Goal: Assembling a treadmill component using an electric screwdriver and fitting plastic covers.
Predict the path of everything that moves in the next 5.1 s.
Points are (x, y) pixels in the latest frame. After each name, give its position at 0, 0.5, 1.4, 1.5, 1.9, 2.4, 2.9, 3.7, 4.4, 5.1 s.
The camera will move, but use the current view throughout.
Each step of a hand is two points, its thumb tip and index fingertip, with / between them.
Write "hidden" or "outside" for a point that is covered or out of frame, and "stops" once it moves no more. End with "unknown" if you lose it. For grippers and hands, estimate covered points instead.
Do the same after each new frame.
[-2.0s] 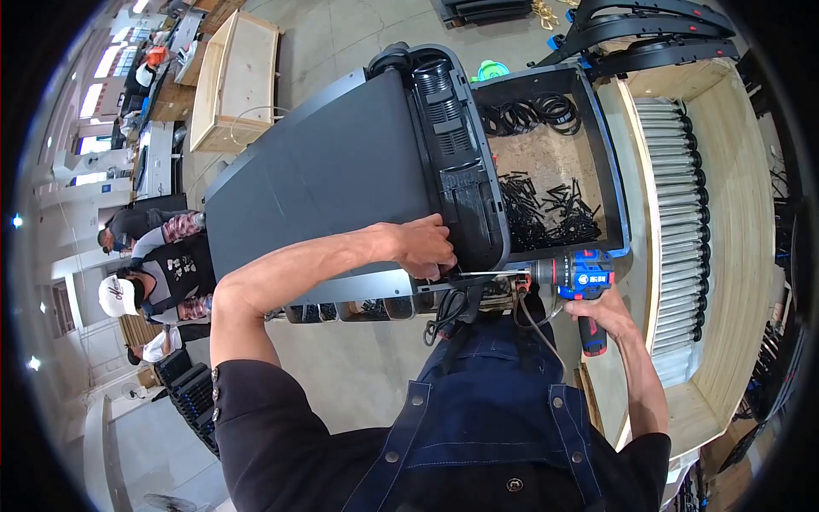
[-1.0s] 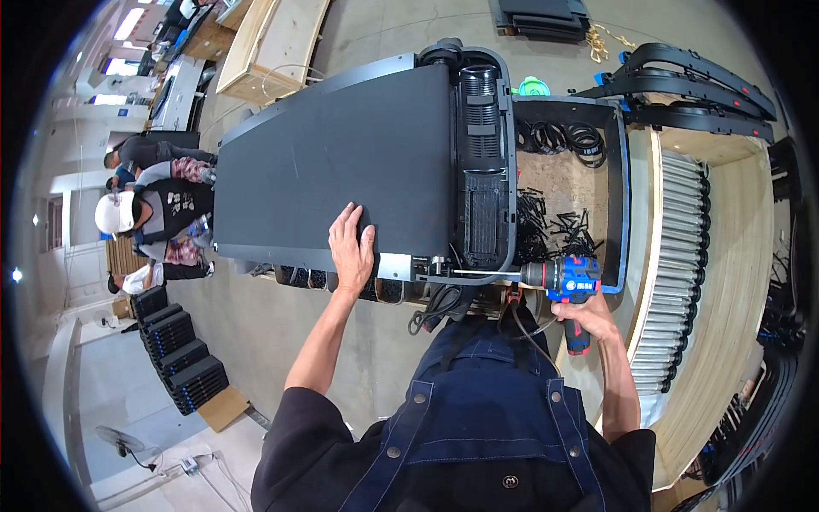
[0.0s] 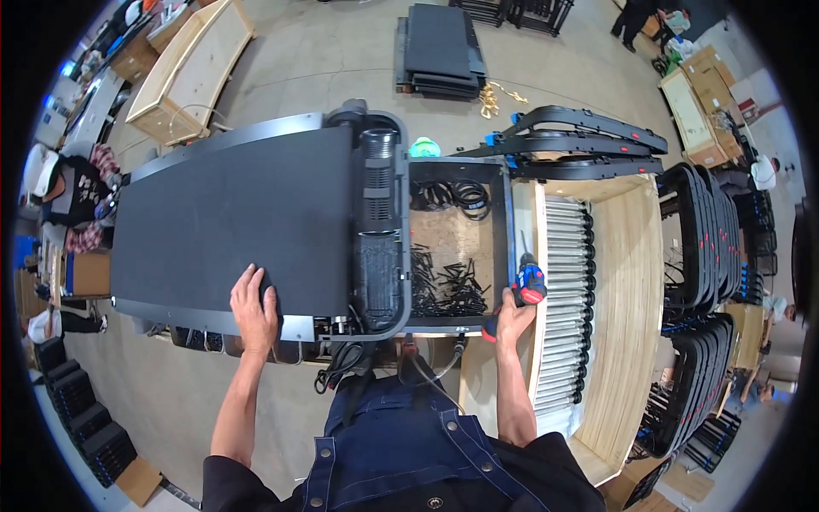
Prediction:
black treadmill deck with belt and motor cover: (256, 230) (256, 230) (256, 230) (256, 230) (265, 242) (259, 244) (246, 235) (169, 273) (243, 183) (266, 235)
blue and red cordless drill with long bit: (525, 289) (540, 281) (507, 290) stops
left hand: (268, 291)/(259, 271) (288, 293)/(271, 274) (158, 309)/(152, 292) (158, 300)/(153, 286) (156, 305)/(152, 290) (155, 305)/(151, 290) (163, 306)/(153, 287) (99, 356)/(78, 339) (109, 131)/(109, 129) (171, 205)/(171, 194)
right hand: (508, 290)/(519, 286) (519, 310)/(542, 307) (295, 327)/(302, 317) (315, 308)/(314, 300) (355, 344)/(351, 338) (380, 368)/(375, 363) (325, 311)/(319, 307) (254, 360)/(248, 340) (274, 285)/(265, 268) (250, 373)/(255, 378)

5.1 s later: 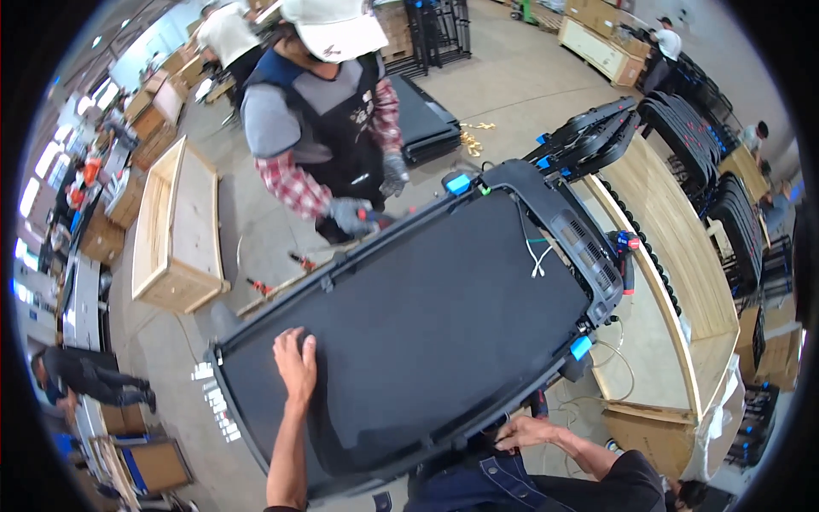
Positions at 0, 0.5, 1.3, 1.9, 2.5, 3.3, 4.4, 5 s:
black treadmill deck with belt and motor cover: (422, 326) (405, 348) (413, 328) stops
blue and red cordless drill with short bit: (539, 403) (539, 403) (541, 387) (572, 404) (571, 404) (601, 365) (603, 335) (589, 332)
small black L-shaped bracket: hidden (477, 359) (477, 359) (477, 359) (477, 359) (480, 352) (544, 341) hidden
left hand: (310, 341)/(300, 329) (346, 456)/(327, 444) (487, 416)/(485, 412) (498, 426)/(497, 418) (501, 420)/(507, 420) (468, 355)/(464, 351) (539, 345)/(536, 342) (539, 341)/(536, 340)
right hand: (497, 446)/(499, 449) (521, 407)/(524, 387) (542, 403)/(549, 373) (579, 419)/(571, 409) (577, 413)/(563, 395) (590, 388)/(587, 378) (611, 348)/(609, 336) (604, 342)/(601, 330)

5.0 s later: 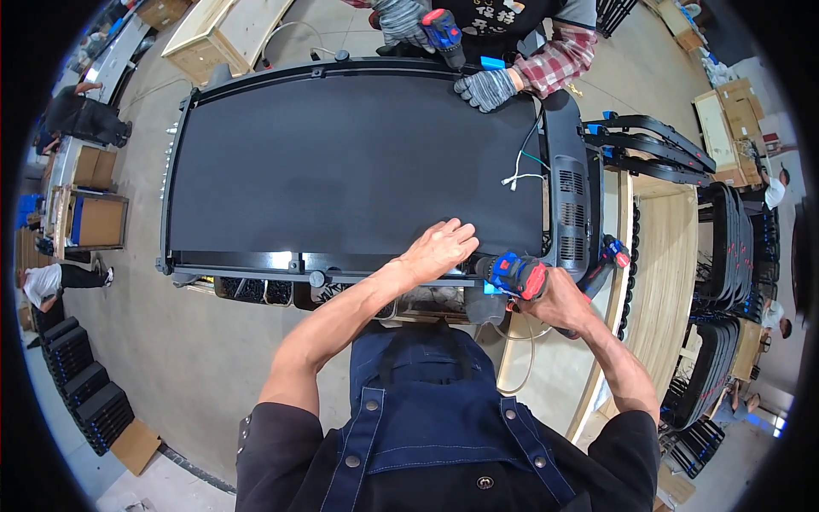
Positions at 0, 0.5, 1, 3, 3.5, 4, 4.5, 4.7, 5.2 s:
blue and red cordless drill with short bit: (516, 276) (507, 275) (517, 294) (513, 333) (517, 286) (523, 300) (553, 292) (568, 286) (555, 272)
left hand: (465, 254)/(463, 248) (469, 258)/(469, 252) (385, 307)/(385, 299) (438, 283)/(454, 289) (472, 281)/(490, 293) (528, 317)/(519, 265) (466, 346)/(465, 336) (447, 325)/(444, 319) (451, 339)/(449, 333)
right hand: (524, 302)/(530, 289) (517, 297)/(521, 277) (532, 313)/(522, 283) (492, 358)/(497, 338) (521, 313)/(526, 294) (528, 319)/(528, 295) (547, 322)/(550, 303) (556, 319)/(561, 297) (557, 301)/(557, 282)

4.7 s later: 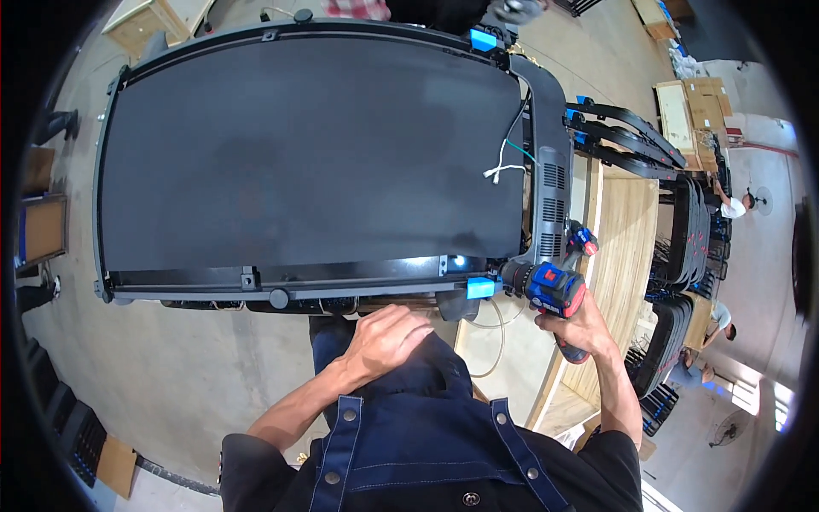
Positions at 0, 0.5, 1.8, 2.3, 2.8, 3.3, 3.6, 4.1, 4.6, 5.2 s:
black treadmill deck with belt and motor cover: (330, 160) (330, 160) (348, 162) (362, 128) (339, 148) (323, 151) stops
blue and red cordless drill with short bit: (550, 288) (536, 271) (355, 291) (359, 298) (354, 286) (366, 309) (419, 357) (432, 365) (460, 358) (484, 353)
left hand: (428, 334)/(425, 329) (428, 343)/(426, 337) (344, 10)/(312, 17) outside outside (298, 326)/(291, 324) (336, 307)/(334, 303) (330, 299)/(328, 293) (353, 299)/(354, 297) (401, 321)/(410, 319)
right hand: (539, 321)/(542, 298) (539, 302)/(537, 281) (353, 318)/(360, 291) (360, 324)/(361, 304) (352, 318)/(355, 305) (367, 339)/(371, 319) (415, 379)/(418, 364) (430, 382)/(434, 373) (451, 380)/(453, 363) (463, 379)/(463, 351)

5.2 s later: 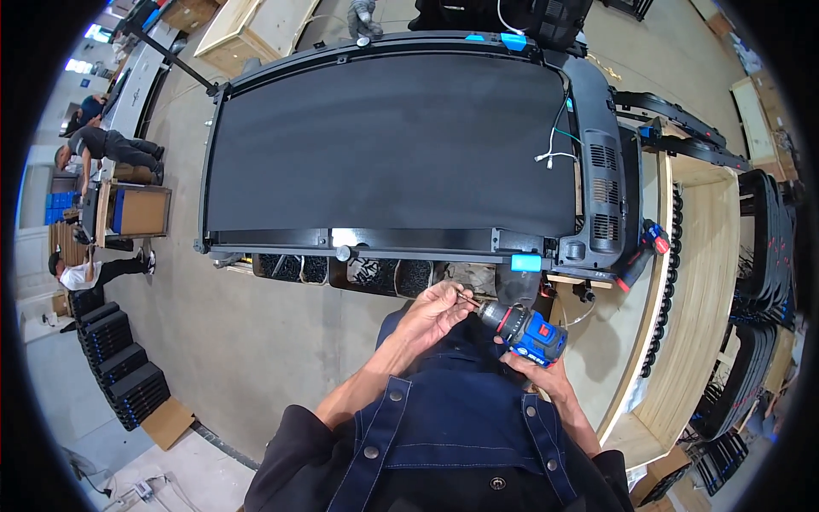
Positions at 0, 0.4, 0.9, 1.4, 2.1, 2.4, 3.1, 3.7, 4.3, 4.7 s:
black treadmill deck with belt and motor cover: (407, 151) (407, 151) (407, 151) (407, 151) (407, 151) (408, 150) (406, 148) (262, 246) (258, 249) (218, 236)
blue and red cordless drill with short bit: (531, 335) (544, 334) (552, 277) (535, 276) (539, 304) (480, 305) hidden hidden hidden hidden
left hand: (449, 288)/(459, 288) (469, 275)/(480, 280) (501, 262)/(521, 275) (547, 275)/(539, 242) (410, 283)/(393, 258) (365, 266)/(348, 237) (368, 264)/(337, 256) (83, 366)/(94, 354) (102, 384)/(115, 373) (111, 364)/(120, 364)
right hand: (505, 359)/(510, 331) (514, 354)/(523, 330) (554, 307)/(557, 284) (555, 297)/(557, 275) (536, 326)/(534, 291) (471, 324)/(492, 301) (460, 222)/(444, 220) (335, 157)/(301, 171) (159, 251)/(159, 272) (127, 273)/(131, 290)

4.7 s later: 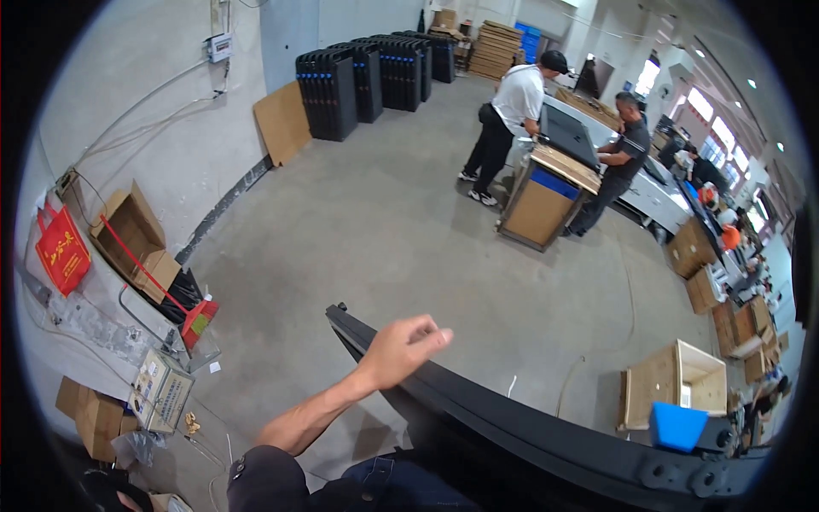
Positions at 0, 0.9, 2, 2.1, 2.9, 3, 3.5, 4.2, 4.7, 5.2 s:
black treadmill deck with belt and motor cover: (512, 442) (510, 262) (555, 215) stops
left hand: (448, 332)/(435, 346) (432, 222)/(431, 232) (503, 195)/(504, 200) (509, 192)/(507, 199) (490, 287)/(489, 288) (490, 303)/(489, 304) (466, 436)/(462, 434) (451, 456)/(443, 455) (397, 491)/(399, 482) outside
right hand: (558, 371)/(531, 372) (594, 231)/(582, 237) (585, 236)/(583, 238) (564, 251)/(561, 254) (456, 347)/(450, 349) (434, 373)/(429, 373) (400, 473)/(397, 469) outside outside outside

